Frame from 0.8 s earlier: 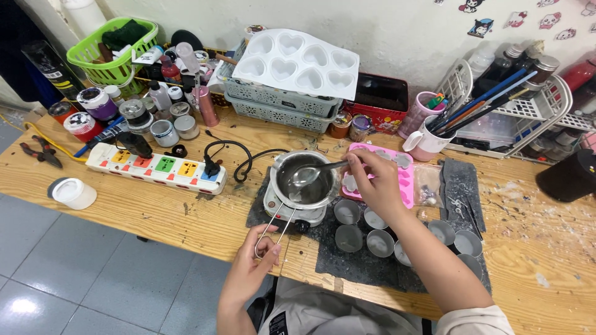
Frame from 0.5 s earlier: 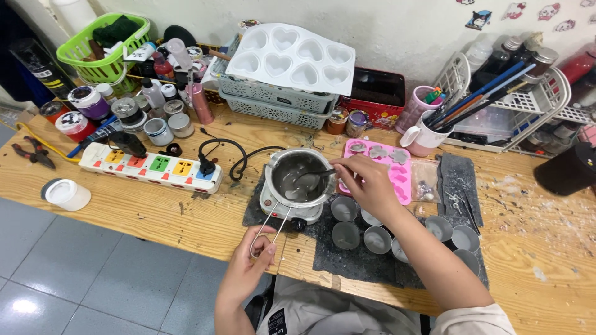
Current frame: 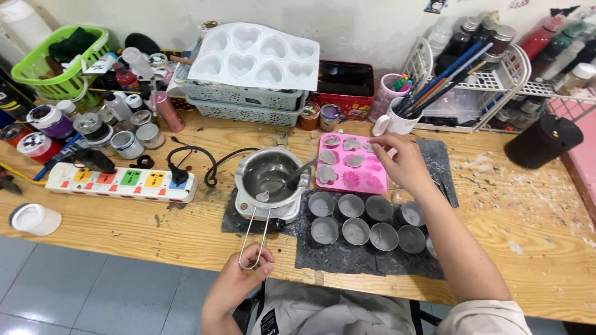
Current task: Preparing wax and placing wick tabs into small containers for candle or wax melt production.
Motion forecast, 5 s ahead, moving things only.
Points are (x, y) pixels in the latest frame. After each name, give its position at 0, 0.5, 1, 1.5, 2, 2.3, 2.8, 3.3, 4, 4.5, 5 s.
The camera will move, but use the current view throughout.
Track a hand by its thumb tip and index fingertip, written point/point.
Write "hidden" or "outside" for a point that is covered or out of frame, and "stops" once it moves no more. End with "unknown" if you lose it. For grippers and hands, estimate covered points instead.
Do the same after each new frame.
round gray wax piece: (332, 141) (332, 141) (337, 141) (352, 139) (386, 178) (386, 184) (378, 168) (381, 170) (382, 171) (384, 173) (394, 183)
left hand: (273, 267)/(271, 264) (374, 254)/(367, 246) (388, 211)/(380, 200) (371, 175)/(362, 177) (385, 181)/(371, 192) (389, 189)/(371, 193) (380, 177)/(366, 191) (383, 178)/(374, 185) (382, 180)/(373, 189) (386, 182)/(381, 187) (392, 190)/(381, 194)
right hand: (374, 149)/(372, 142) (369, 167)/(368, 158) (347, 154)/(340, 142) (358, 139)/(358, 140) (403, 174)/(389, 179) (396, 183)/(390, 194) (385, 186)/(391, 168) (385, 187)/(387, 176) (386, 185)/(391, 173) (389, 186)/(393, 176) (404, 179)/(408, 169)

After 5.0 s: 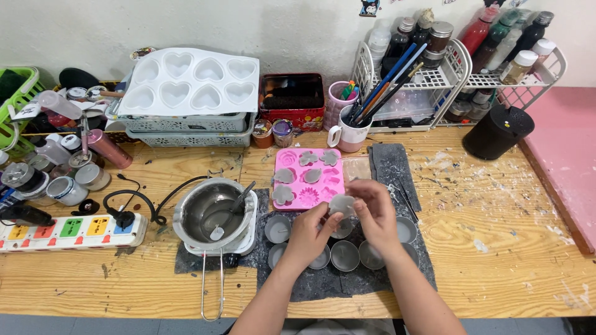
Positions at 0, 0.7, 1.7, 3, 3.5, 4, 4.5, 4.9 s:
round gray wax piece: (342, 207) (341, 225) (343, 222) (341, 226) (338, 219) (337, 211) stops
left hand: (341, 215)/(332, 218) (347, 235)/(339, 230) (336, 215)/(345, 231) (352, 235)/(343, 234) (348, 227)/(340, 224) (324, 206)/(332, 221) (323, 204)/(329, 220) (329, 207)/(329, 222)
right hand: (351, 201)/(354, 190) (345, 220)/(342, 228) (348, 218)/(344, 221) (349, 216)/(348, 231) (346, 206)/(341, 221) (347, 204)/(343, 210) (341, 224)/(340, 207) (344, 214)/(344, 206)

